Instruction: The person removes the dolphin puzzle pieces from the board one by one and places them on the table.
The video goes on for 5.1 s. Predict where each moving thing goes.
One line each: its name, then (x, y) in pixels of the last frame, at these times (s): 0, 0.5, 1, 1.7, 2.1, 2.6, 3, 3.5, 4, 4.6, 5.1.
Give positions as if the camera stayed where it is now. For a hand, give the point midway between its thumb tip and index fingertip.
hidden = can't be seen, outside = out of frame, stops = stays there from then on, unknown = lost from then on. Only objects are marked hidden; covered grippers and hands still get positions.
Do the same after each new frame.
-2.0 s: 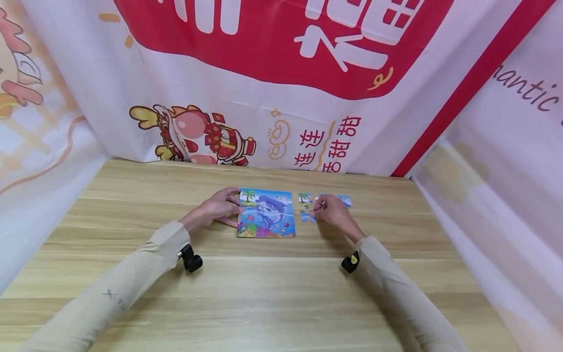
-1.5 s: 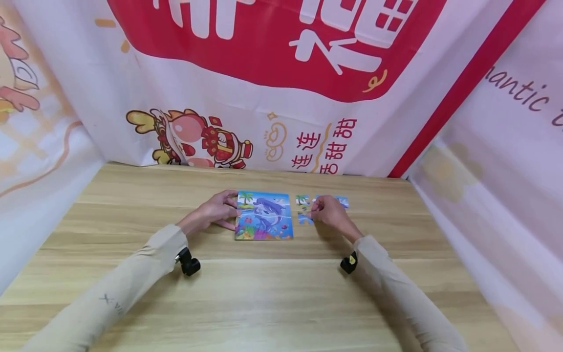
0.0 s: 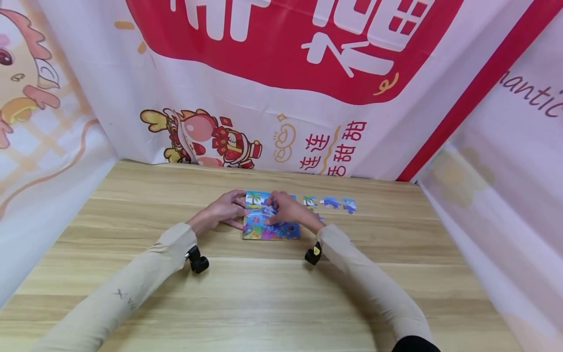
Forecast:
blue and white dolphin-belly puzzle piece: (268, 214) (269, 211) (269, 207) (273, 210) (282, 208) (302, 210) (325, 211) (335, 220) stops
right hand: (263, 212) (264, 212) (268, 207) (273, 202) (279, 197) (299, 200) (324, 204) (333, 213) stops

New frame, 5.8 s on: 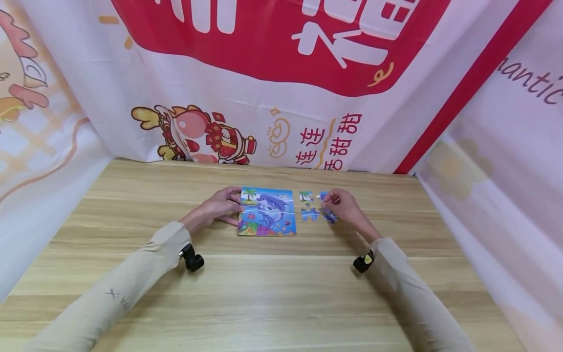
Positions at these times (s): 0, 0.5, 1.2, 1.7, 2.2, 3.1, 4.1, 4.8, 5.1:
blue dolphin-tail puzzle piece: (286, 212) (286, 212) (286, 212) (285, 210) (284, 210) (284, 209) (285, 208) (304, 202) (312, 201)
right hand: (320, 203) (296, 202) (277, 205) (275, 211) (276, 211) (278, 214) (274, 213) (301, 199) (312, 194)

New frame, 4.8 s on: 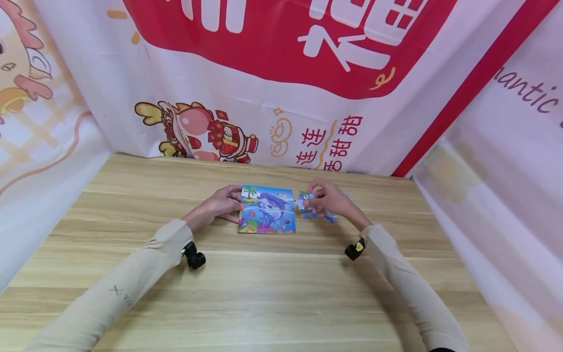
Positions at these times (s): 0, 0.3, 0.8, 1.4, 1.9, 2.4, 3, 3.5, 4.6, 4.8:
blue dolphin-tail puzzle piece: (304, 201) (312, 200) (328, 201) (340, 204) (346, 210) (347, 215) stops
right hand: (301, 198) (312, 194) (328, 195) (341, 198) (347, 206) (349, 211) (348, 210) (347, 211) (328, 203) (312, 204)

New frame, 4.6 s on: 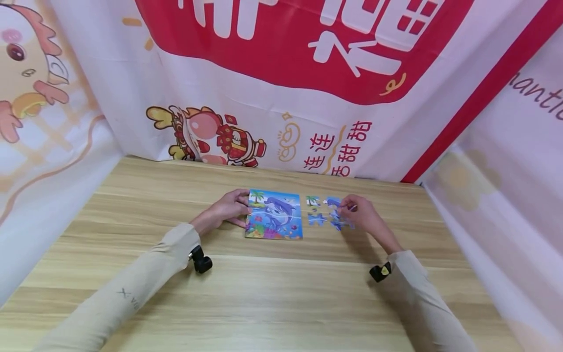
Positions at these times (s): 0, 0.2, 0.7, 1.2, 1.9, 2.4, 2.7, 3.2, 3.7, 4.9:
blue corner puzzle piece with green and orange coral: (255, 231) (255, 231) (255, 231) (255, 231) (255, 229) (254, 227) (257, 224) (260, 224) (264, 225) (276, 225)
right hand: (336, 209) (320, 209) (273, 214) (253, 223) (254, 222) (253, 221) (254, 220) (256, 215) (262, 217) (273, 215)

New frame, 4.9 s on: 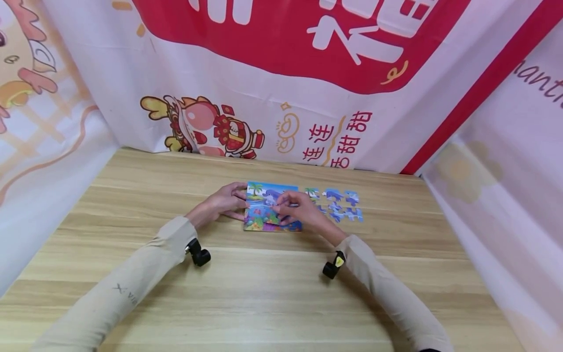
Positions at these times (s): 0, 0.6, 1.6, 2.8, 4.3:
blue corner puzzle piece with green and orange coral: (274, 217) (301, 220) (319, 230) (317, 230) (315, 233)
right hand: (272, 207) (296, 211) (317, 222) (317, 223) (266, 214)

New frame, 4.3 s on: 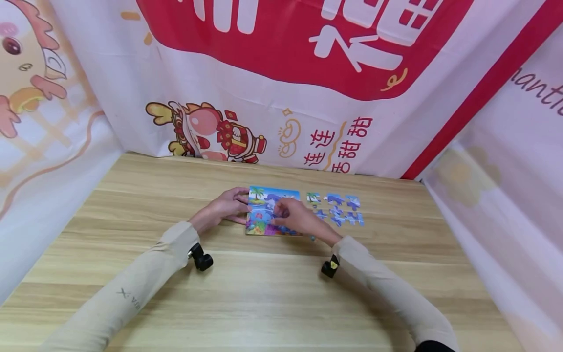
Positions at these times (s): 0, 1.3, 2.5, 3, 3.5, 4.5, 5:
blue puzzle piece with pink coral: (274, 230) (272, 229) (276, 224) (291, 225) (321, 227) (342, 236) (339, 235)
right hand: (268, 219) (265, 221) (274, 217) (290, 218) (321, 221) (342, 230) (341, 229)

